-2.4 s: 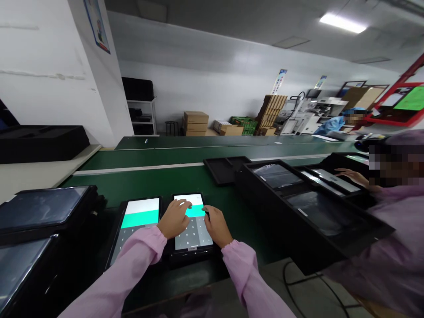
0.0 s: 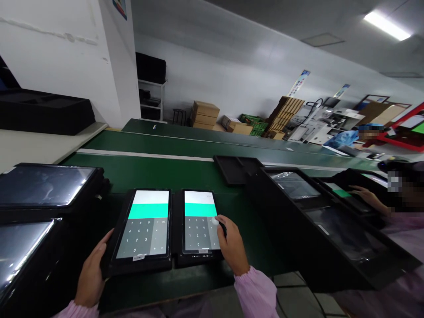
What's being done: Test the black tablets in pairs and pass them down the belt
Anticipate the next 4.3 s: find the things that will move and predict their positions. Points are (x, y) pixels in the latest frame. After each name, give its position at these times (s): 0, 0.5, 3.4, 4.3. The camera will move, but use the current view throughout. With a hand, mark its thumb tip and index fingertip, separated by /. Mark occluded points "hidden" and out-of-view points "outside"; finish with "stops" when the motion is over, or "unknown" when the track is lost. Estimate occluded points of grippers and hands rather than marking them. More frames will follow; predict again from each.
black tray with two tablets: (176, 225) (176, 225) (183, 231) (182, 233)
right hand: (219, 226)/(216, 218) (196, 228)/(189, 220) (231, 213)/(222, 217) (177, 223)/(168, 218)

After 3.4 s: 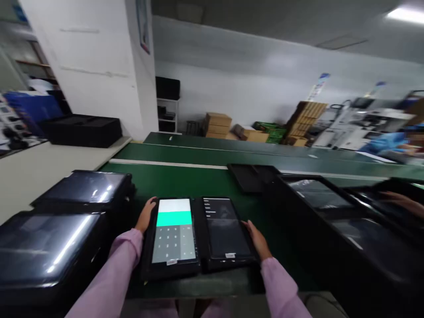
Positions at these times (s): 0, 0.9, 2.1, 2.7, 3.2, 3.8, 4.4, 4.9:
right hand: (248, 218)/(238, 222) (195, 222)/(187, 217) (189, 227)/(182, 221) (194, 228)/(186, 221) (195, 236)/(187, 229) (180, 238)/(171, 229) (193, 226)/(186, 218) (188, 227)/(181, 219)

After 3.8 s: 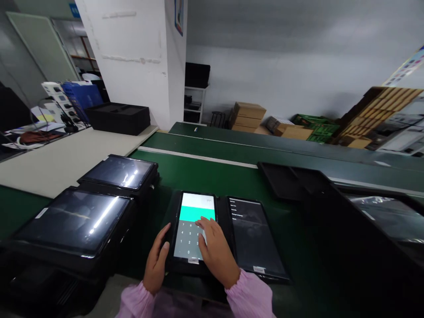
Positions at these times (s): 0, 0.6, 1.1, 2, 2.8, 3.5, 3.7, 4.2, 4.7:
left hand: (166, 241)/(168, 227) (176, 230)/(180, 220) (164, 240)/(167, 226) (165, 223)/(164, 213) (177, 204)/(177, 193) (178, 207)/(178, 195) (181, 209)/(179, 195) (179, 199)/(180, 190) (177, 202)/(183, 195)
right hand: (203, 235)/(195, 223) (217, 225)/(210, 215) (212, 225)/(205, 215) (262, 214)/(260, 205) (272, 222)/(267, 214) (268, 222)/(269, 217) (269, 221)/(268, 217) (269, 219)/(266, 216) (270, 215)/(266, 210)

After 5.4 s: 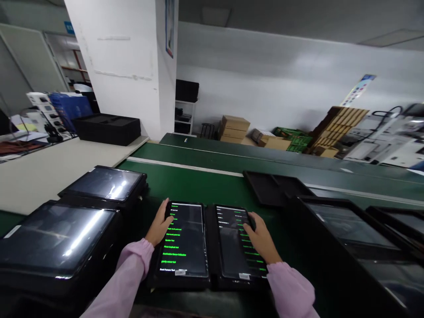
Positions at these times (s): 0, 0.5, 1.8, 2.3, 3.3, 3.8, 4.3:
black tray with two tablets: (211, 242) (210, 239) (206, 184) stops
black tray with two tablets: hidden hidden (204, 244) (206, 251) (215, 257) (260, 287) (221, 278)
left hand: (171, 214)/(168, 198) (170, 207)/(169, 195) (174, 184)/(174, 181) (185, 197)/(188, 192) (212, 215)/(208, 215) (238, 254)/(229, 252) (200, 315)/outside
right hand: (244, 222)/(246, 212) (240, 217)/(249, 209) (237, 193)/(234, 191) (234, 213)/(237, 208) outside unknown

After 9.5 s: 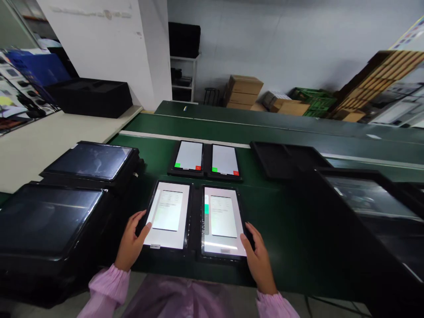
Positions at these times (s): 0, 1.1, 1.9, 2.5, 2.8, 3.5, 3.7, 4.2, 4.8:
left hand: (148, 222)/(146, 211) (171, 250)/(172, 229) (170, 243)/(173, 227) (148, 194)/(146, 187) (148, 194)/(147, 187) (198, 211)/(203, 200) (224, 218)/(236, 211) (219, 215)/(231, 208) (220, 219)/(232, 210)
right hand: (244, 234)/(246, 224) (231, 243)/(228, 232) (234, 242)/(233, 229) (250, 211)/(248, 209) (249, 210)/(247, 209) (240, 205)/(241, 202) stops

